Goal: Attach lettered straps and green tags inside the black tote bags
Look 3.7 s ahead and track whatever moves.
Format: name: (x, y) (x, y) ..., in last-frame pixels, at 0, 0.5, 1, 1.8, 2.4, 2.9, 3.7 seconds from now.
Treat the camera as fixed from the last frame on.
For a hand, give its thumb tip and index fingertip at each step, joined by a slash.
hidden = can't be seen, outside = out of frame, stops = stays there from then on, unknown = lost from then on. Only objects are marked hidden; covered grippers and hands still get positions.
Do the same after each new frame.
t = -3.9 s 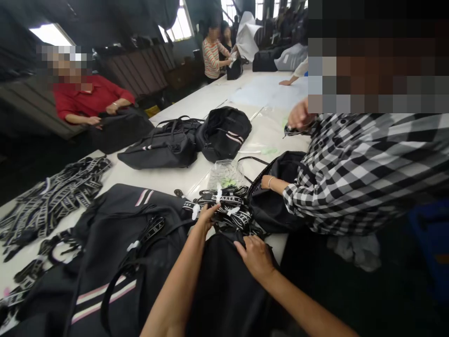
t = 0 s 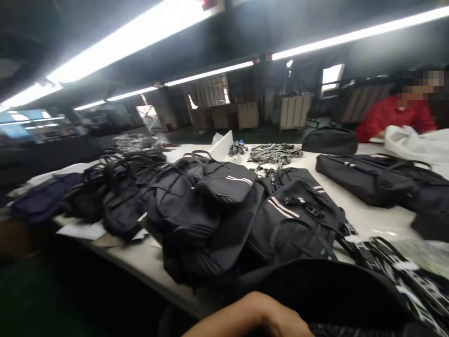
black tote bag with patterned lining: (326, 300) (320, 289) (330, 296) (322, 304) (310, 284) (316, 282) (323, 286)
left hand: outside outside outside/(327, 305) (310, 298)/(304, 294) (313, 326)/(313, 298) (292, 298)/(293, 295) (299, 324)/outside

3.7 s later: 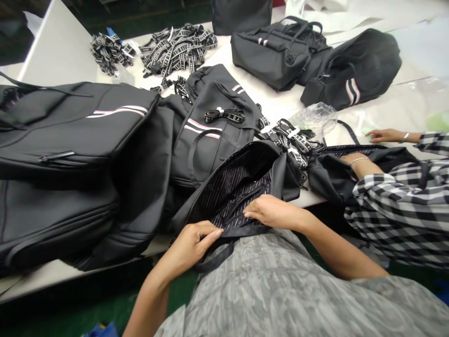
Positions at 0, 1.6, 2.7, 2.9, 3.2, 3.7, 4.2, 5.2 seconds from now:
black tote bag with patterned lining: (235, 195) (237, 183) hidden hidden (250, 187) (250, 187) (250, 187) (240, 193)
black strap with white lettering: (224, 116) (224, 116) hidden hidden (230, 196) (231, 198) (231, 198) (220, 162)
left hand: (222, 232)/(225, 244) (240, 200)/(245, 198) unknown
right hand: (244, 216)/(256, 224) (338, 112)/(320, 119) unknown

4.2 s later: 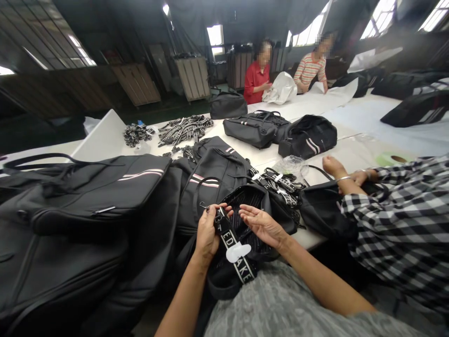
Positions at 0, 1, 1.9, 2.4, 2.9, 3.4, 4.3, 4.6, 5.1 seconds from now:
black tote bag with patterned lining: (246, 229) (240, 231) (238, 236) stops
black strap with white lettering: (234, 246) (223, 208) (237, 238) (234, 245) (235, 244) (241, 240) (234, 228) (233, 235) (237, 233)
left hand: (215, 206)/(219, 208) (223, 177)/(221, 175) (243, 215)/(238, 209) (246, 219)/(243, 215) (245, 219)/(244, 219) (239, 212)/(243, 208) (229, 208)/(233, 203) (228, 208)/(232, 207) (237, 252)/(237, 247)
right hand: (247, 217)/(243, 208) (252, 240)/(253, 238) (245, 216)/(246, 216) (247, 217)/(241, 209) (244, 214)/(240, 216) (248, 219)/(244, 223) (235, 198)/(230, 198) (235, 206)/(234, 208) (251, 245)/(248, 248)

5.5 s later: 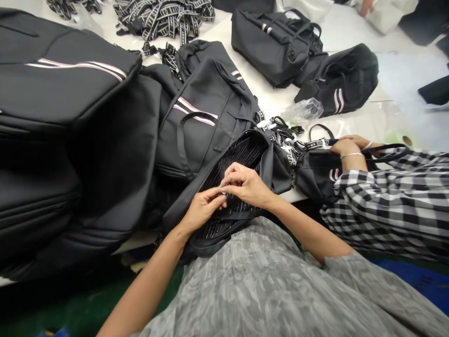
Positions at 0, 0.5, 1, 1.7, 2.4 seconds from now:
black tote bag with patterned lining: (228, 192) (228, 192) (228, 191) (224, 190) (219, 195)
black strap with white lettering: (230, 184) (230, 184) (230, 184) (224, 194) (217, 204)
left hand: (227, 196)/(229, 195) (225, 193)/(227, 194) (212, 188)/(214, 192) (210, 181)/(210, 182) (213, 185)/(212, 188)
right hand: (221, 189)/(222, 190) (224, 190)/(225, 189) (246, 212)/(241, 212) (227, 208)/(228, 211) (227, 214)/(226, 217)

